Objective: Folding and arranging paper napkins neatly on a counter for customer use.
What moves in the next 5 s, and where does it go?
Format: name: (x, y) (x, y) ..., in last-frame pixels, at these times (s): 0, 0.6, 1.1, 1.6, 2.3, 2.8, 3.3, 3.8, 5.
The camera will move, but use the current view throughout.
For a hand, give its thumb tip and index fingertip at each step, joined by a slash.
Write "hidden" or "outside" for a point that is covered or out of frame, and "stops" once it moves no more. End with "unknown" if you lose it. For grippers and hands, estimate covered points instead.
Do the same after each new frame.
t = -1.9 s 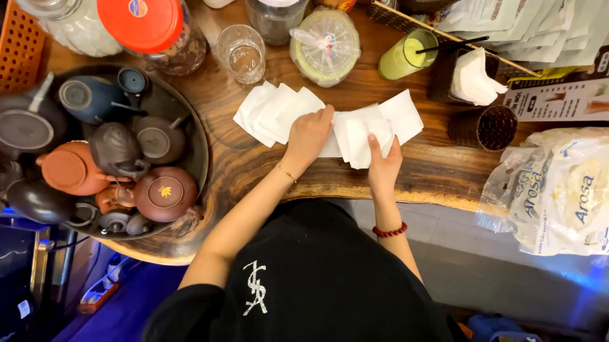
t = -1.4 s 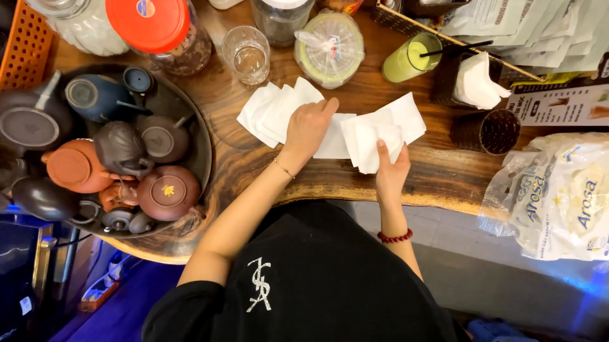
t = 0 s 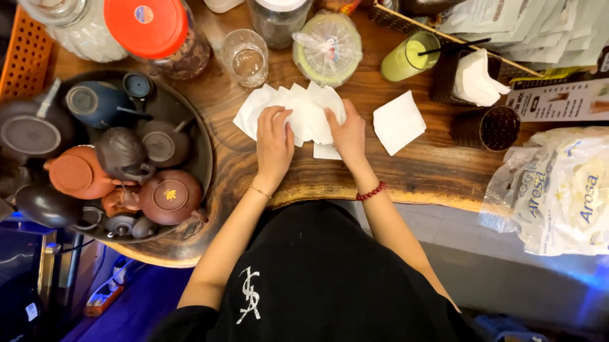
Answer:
single white folded napkin: (325, 150) (325, 150) (394, 122) (342, 125) (361, 117) stops
small stack of white napkins: (399, 123) (399, 123) (399, 123) (399, 123) (411, 120) (365, 128) (369, 125) (376, 131) (365, 149)
left hand: (287, 125)/(285, 110) (297, 135)/(300, 113) (297, 137)/(303, 116) (293, 136)/(294, 108) (298, 140)/(309, 124) (301, 141)/(311, 124) (317, 144)/(308, 112) (330, 144)/(338, 132) (333, 153)/(340, 132)
right hand: (327, 111)/(333, 107) (340, 131)/(355, 121) (391, 126)/(399, 122) (339, 111)/(342, 107) (401, 128)/(419, 131) (348, 131)/(365, 124) (349, 130)/(372, 116) (380, 131)/(383, 124) (360, 148)/(358, 138)

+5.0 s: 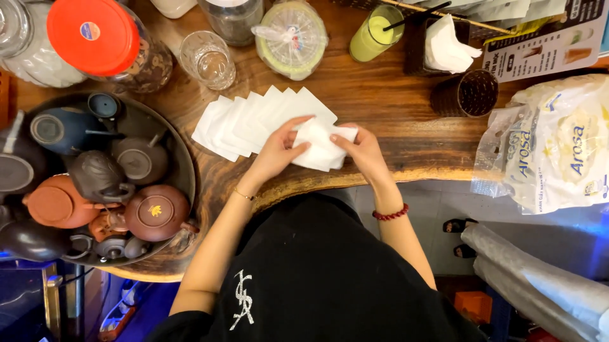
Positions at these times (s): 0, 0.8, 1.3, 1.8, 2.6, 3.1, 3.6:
small stack of white napkins: (321, 144) (339, 116) (440, 129) stops
bunch of white paper napkins: (449, 46) (449, 46) (449, 46) (449, 46) (423, 61) (451, 84) (399, 87)
left hand: (309, 146)/(312, 122) (298, 137)/(305, 117) (335, 130)/(341, 117) (435, 74)/(446, 61) (419, 60)/(411, 48) (435, 130)/(450, 112) (395, 129)/(414, 110)
right hand: (335, 136)/(331, 126) (332, 119)/(349, 109) (366, 128)/(383, 117) (389, 147)/(399, 137) (396, 146)/(406, 137) (445, 104)/(447, 88) (407, 103)/(403, 89)

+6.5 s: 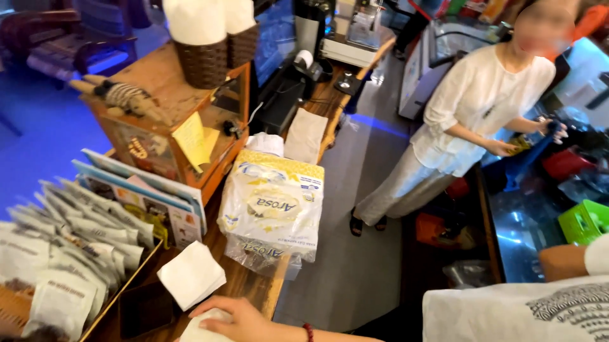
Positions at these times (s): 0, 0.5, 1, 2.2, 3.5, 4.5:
bunch of white paper napkins: (207, 329) (204, 326) (203, 293) (236, 208) (226, 205) (240, 212)
right hand: (206, 322)/(198, 312) (201, 317)/(198, 311) (204, 270)/(202, 262) (261, 241)/(249, 226) (256, 226)/(253, 222) (250, 229)/(257, 211)

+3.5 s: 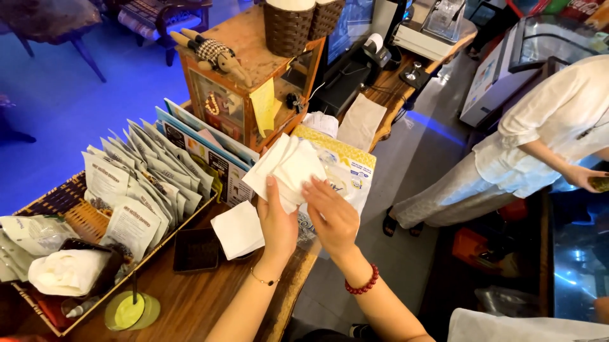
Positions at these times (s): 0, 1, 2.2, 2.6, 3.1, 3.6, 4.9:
bunch of white paper napkins: (285, 172) (297, 181) (298, 166) (296, 171) (293, 179) (290, 192) (246, 313)
left hand: (268, 183)/(278, 167) (295, 191)/(298, 179) (294, 175)/(297, 160) (299, 186)/(301, 174) (299, 189)/(290, 173) (299, 199)/(289, 180) (239, 339)/(236, 330)
right hand: (311, 196)/(310, 191) (305, 197)/(315, 181) (312, 182)/(315, 169) (315, 191)/(319, 182) (328, 184)/(327, 182) (311, 208)/(318, 205) (259, 302)/(256, 289)

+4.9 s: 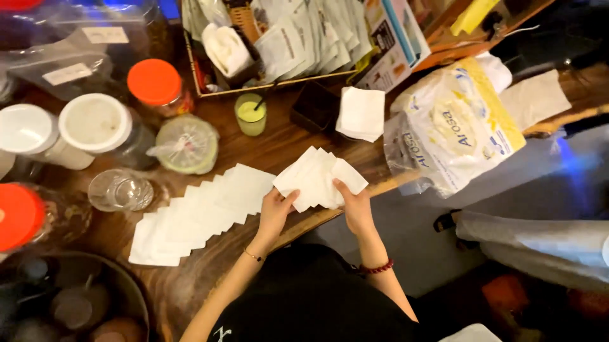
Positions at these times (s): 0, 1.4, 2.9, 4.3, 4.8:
bunch of white paper napkins: (319, 179) (271, 163) (285, 163) hidden hidden
thick stack of white napkins: (361, 113) (361, 113) (361, 113) (313, 124) hidden
left hand: (300, 192)/(299, 184) (248, 198)/(242, 182) (303, 178)/(305, 154) (286, 131)/(303, 118) unknown
right hand: (336, 179)/(336, 168) (295, 154)/(296, 148) (365, 123)/(392, 120) (314, 160)/(323, 128) (351, 125)/(373, 94)

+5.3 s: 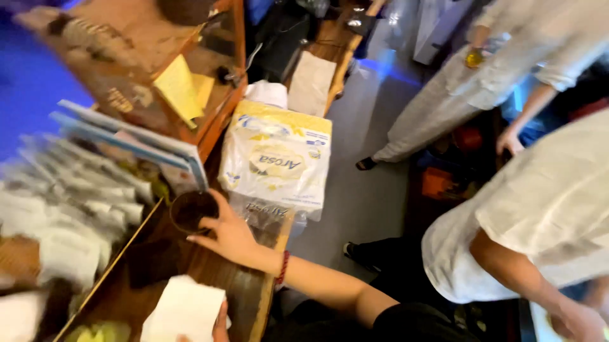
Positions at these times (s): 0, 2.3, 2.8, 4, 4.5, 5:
thick stack of white napkins: hidden (190, 282) (206, 260) (96, 234) (95, 245) (95, 245)
thin stack of white napkins: hidden hidden hidden (235, 212) (233, 209) (252, 211)
square dark napkin holder: (154, 262) outside outside hidden hidden hidden
right hand: (193, 239)/(202, 227) outside (228, 301)/(211, 272) (264, 193)/(248, 193) (248, 211)/(245, 200) (270, 234)/(265, 227)

